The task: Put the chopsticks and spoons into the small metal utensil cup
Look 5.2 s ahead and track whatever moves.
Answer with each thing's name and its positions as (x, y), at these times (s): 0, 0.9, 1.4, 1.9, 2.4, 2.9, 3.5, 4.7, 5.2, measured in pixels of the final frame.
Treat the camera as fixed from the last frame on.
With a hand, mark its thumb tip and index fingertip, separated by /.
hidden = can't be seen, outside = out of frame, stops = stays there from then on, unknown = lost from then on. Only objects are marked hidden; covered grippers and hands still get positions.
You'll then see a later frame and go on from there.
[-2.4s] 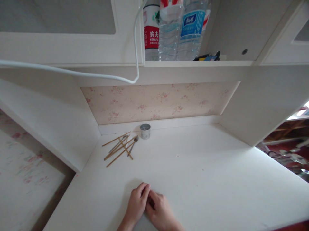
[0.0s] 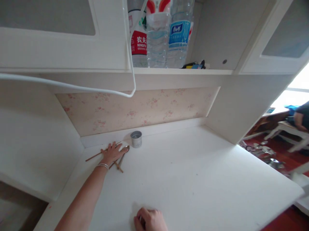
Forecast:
small metal utensil cup: (136, 139) (136, 139) (136, 139) (138, 141) (152, 172) (154, 193) stops
wooden chopstick: hidden hidden hidden (98, 215) (98, 215) (98, 215) (109, 205) (152, 175) (154, 179)
wooden chopstick: (101, 152) (92, 193) stops
wooden chopstick: (116, 164) outside outside (105, 220) stops
dark wooden chopstick: hidden (99, 215) (98, 216) (101, 220) (104, 223) outside stops
wooden chopstick: hidden (82, 221) (84, 219) (87, 214) stops
wooden chopstick: hidden (85, 224) (86, 223) (90, 218) stops
metal spoon: (122, 158) (117, 211) stops
left hand: (126, 149)/(121, 143) (121, 192)/(120, 181) (121, 192)/(121, 182) unknown
right hand: (138, 219)/(135, 221) (138, 215)/(137, 222) (137, 156)/(139, 145) (138, 143)/(138, 142) (158, 177)/(156, 176) (160, 207)/(156, 203) (175, 210)/(171, 207) (174, 208)/(171, 202) (173, 208)/(171, 200)

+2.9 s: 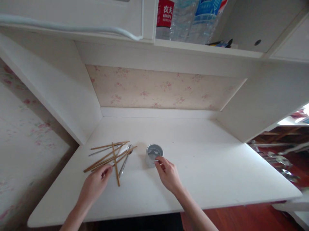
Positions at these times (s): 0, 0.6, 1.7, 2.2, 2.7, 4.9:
wooden chopstick: (112, 162) (119, 157) (156, 138) (157, 141) (154, 143) (154, 143)
left hand: (112, 169)/(113, 169) (115, 158)/(117, 160) (156, 140)/(156, 141) (157, 144)/(157, 144) (154, 164)/(146, 146) unknown
right hand: (157, 163)/(155, 161) (169, 169)/(166, 169) (168, 168)/(166, 166) (167, 168)/(167, 165) (166, 168)/(167, 163) (115, 168)/(114, 162)

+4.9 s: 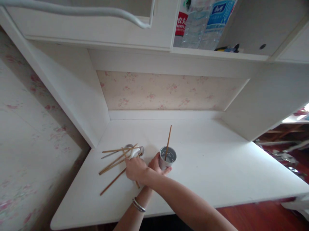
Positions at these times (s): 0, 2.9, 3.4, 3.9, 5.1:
wooden chopstick: (120, 150) (170, 146) stops
wooden chopstick: (130, 167) (130, 167) (130, 167) (130, 167) (133, 157)
right hand: (130, 169)/(127, 163) (171, 141)/(168, 140) (172, 143)/(169, 141) (168, 168)/(170, 151) (167, 169)/(168, 154)

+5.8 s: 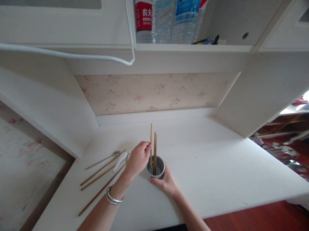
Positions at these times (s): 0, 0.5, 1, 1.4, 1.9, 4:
wooden chopstick: (151, 146) (153, 152) (153, 153) (154, 154) (153, 154) hidden
dark wooden chopstick: (105, 187) (105, 187) (105, 187) (105, 187) (105, 187) (168, 139)
left hand: (151, 145)/(152, 148) (153, 152)/(154, 155) (153, 154)/(154, 155) (153, 155)/(154, 154) (162, 180)/(151, 158) (160, 185)/(154, 161)
right hand: (151, 179)/(155, 160) (151, 179)/(155, 160) (151, 179)/(155, 160) (151, 180)/(155, 159) (151, 181)/(154, 161) (163, 144)/(176, 132)

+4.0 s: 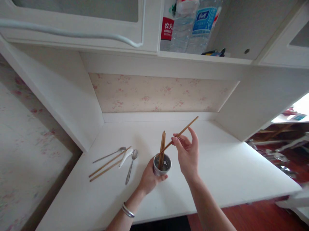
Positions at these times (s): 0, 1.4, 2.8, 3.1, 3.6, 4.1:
dark wooden chopstick: (179, 135) (166, 150) stops
wooden chopstick: (110, 162) (110, 162) (115, 153) (131, 142) (159, 142) (162, 151)
left hand: (169, 177)/(161, 156) (169, 175)/(162, 157) (116, 155)/(117, 157) (132, 144)/(133, 141) (160, 144)/(161, 143) (161, 153)/(164, 154)
right hand: (175, 138)/(186, 129) (165, 161)/(168, 149) (157, 173)/(161, 158) stops

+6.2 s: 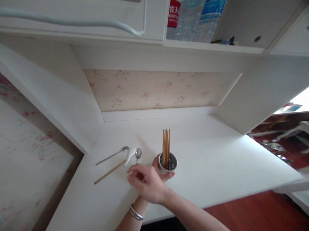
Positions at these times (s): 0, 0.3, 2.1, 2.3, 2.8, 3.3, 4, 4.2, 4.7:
small metal utensil cup: (168, 163) (168, 164) hidden (168, 165) (165, 159) (165, 157) stops
wooden chopstick: (113, 170) (113, 170) (179, 148) (188, 137) (169, 144) (167, 143) stops
right hand: (131, 175)/(127, 173) (115, 177)/(114, 175) (172, 158)/(169, 149) (185, 141)/(179, 140) (171, 144)/(168, 145) (169, 146)/(165, 146) (161, 165)/(165, 148) stops

